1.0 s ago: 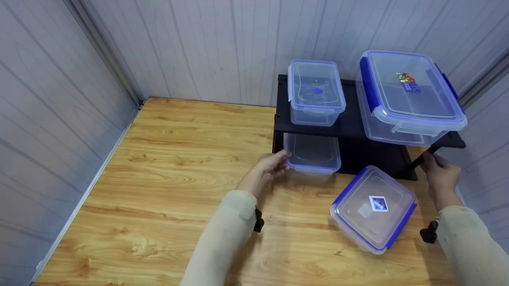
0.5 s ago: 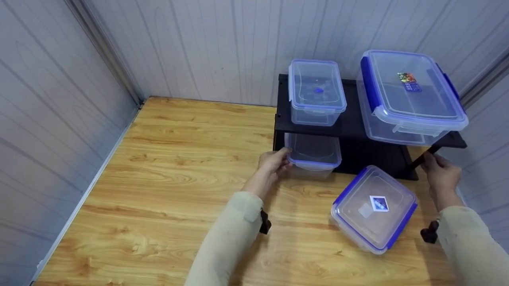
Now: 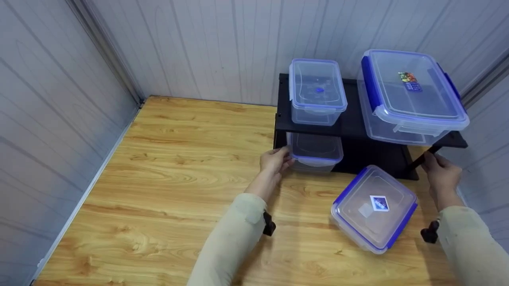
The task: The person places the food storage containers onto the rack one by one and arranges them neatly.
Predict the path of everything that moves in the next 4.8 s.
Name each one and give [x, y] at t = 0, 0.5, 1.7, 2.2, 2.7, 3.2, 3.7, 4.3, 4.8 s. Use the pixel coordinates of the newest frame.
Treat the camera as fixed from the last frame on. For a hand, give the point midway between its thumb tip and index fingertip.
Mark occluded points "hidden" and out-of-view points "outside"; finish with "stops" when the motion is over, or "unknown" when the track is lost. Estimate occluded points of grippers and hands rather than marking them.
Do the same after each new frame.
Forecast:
left hand: [285, 147] [284, 150] [275, 133] stops
right hand: [427, 152] [427, 153] [433, 173] [431, 197] [413, 217] [403, 234] [392, 231] [386, 225] [390, 221]

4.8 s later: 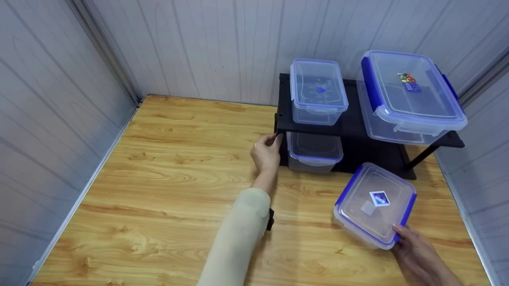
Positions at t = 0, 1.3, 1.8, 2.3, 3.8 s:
clear square container with blue clips and diamond label: [375, 205] [376, 168] [374, 158] hidden [376, 155]
right hand: [390, 220] [397, 174] [396, 164] unknown

